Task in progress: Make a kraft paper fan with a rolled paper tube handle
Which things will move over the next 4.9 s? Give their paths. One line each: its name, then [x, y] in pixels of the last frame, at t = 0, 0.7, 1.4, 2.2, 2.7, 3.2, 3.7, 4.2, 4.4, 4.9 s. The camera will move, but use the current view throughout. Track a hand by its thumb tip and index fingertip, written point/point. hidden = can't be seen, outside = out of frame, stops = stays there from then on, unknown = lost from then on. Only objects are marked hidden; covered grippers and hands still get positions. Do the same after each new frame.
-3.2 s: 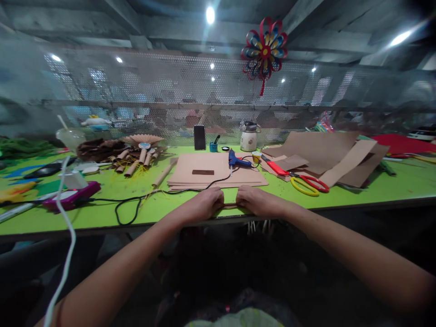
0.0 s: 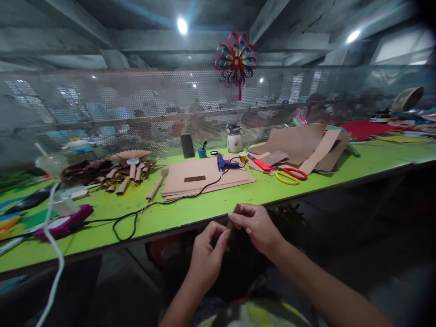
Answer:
pleated kraft paper strip: [230, 228] [235, 234] [232, 226] [233, 230] [232, 231] [234, 237] [234, 225] [228, 184] [226, 177] [227, 193]
left hand: [229, 232]/[229, 239] [235, 239]/[232, 251] [222, 243]/[223, 234] [222, 247]/[223, 237] [224, 247]/[225, 244] [227, 245]/[227, 254] [235, 231]/[238, 234] [230, 186]/[231, 196] [228, 182]/[231, 188] [226, 195]/[226, 199]
right hand: [230, 217]/[235, 221] [240, 203]/[242, 208] [251, 213]/[242, 213] [251, 219]/[239, 213] [250, 221]/[238, 215] [251, 220]/[238, 215] [240, 207]/[236, 208] [231, 181]/[231, 187] [226, 172]/[229, 180] [210, 173]/[212, 177]

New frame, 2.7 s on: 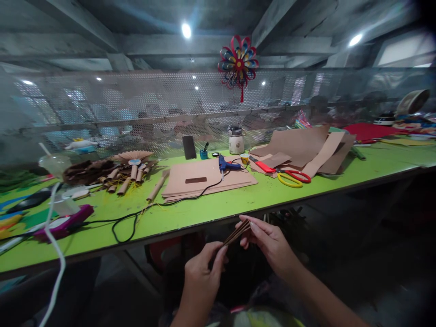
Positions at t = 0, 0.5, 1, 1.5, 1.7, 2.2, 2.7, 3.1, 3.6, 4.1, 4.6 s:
pleated kraft paper strip: [234, 235] [236, 241] [236, 229] [230, 186] [228, 179] [229, 196] [231, 199] [205, 171] [210, 180] [211, 183] [208, 178]
pleated kraft paper strip: [196, 180] [196, 180] [196, 180] [196, 180] [196, 180] [196, 180] [197, 182] [221, 192] [224, 187] [225, 188] [223, 184]
left hand: [225, 252]/[227, 248] [229, 249]/[228, 259] [237, 235]/[241, 239] [232, 188]/[233, 199] [230, 184]/[233, 191] [228, 197]/[228, 202] [229, 201]/[229, 205] [208, 173]/[210, 177] [216, 181]/[215, 185] [213, 183]/[215, 185] [215, 178]/[213, 180]
right hand: [253, 226]/[240, 218] [254, 223]/[240, 218] [243, 210]/[238, 211] [233, 183]/[234, 189] [229, 174]/[231, 182] [212, 174]/[214, 179] [207, 179]/[209, 181] [235, 185]/[233, 189] [233, 184]/[229, 182] [232, 185]/[228, 178] [234, 177]/[231, 180]

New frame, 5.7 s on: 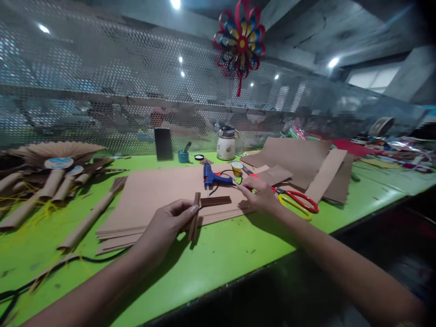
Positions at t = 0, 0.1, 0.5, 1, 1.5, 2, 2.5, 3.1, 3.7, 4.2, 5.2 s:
pleated kraft paper strip: [195, 217] [192, 217] [197, 214] [187, 206] [215, 318] outside outside outside outside outside outside
scissors with red and yellow handles: [279, 192] [279, 192] [280, 190] [297, 196] outside outside outside outside outside outside outside
left hand: [202, 208]/[199, 209] [199, 206]/[195, 207] [201, 214]/[200, 205] [188, 208]/[187, 200] [215, 326]/[207, 292] outside/[208, 312] outside/[199, 314] outside/[196, 325] outside outside outside
right hand: [240, 185]/[241, 192] [254, 184]/[253, 189] [297, 205]/[283, 191] [314, 210]/[308, 205] outside outside outside outside outside outside outside

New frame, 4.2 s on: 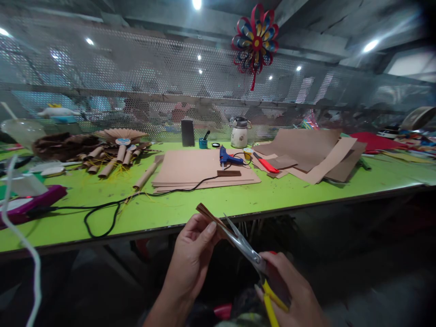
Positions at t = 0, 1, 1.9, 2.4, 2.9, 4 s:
right hand: [265, 287]/[261, 259] [262, 290]/[257, 261] [268, 289]/[259, 263] [264, 290]/[259, 262] [266, 292]/[257, 264] [260, 290]/[252, 262]

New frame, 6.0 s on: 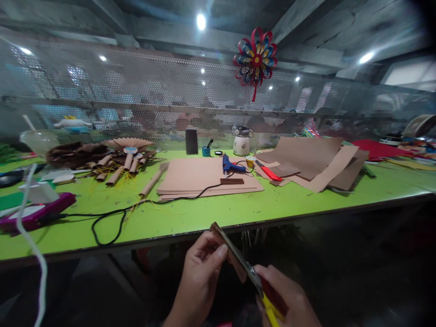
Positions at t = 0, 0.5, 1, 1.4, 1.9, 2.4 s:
pleated kraft paper strip: [228, 252] [233, 257] [232, 254] [233, 258] [232, 262] [232, 263]
scissors with red and yellow handles: [255, 278] [255, 276] [256, 279] [257, 280] [257, 281] [272, 258]
right hand: [267, 305]/[252, 274] [266, 302]/[251, 271] [266, 304]/[254, 273] [266, 306]/[254, 275] [267, 307]/[255, 276] [275, 277]/[268, 254]

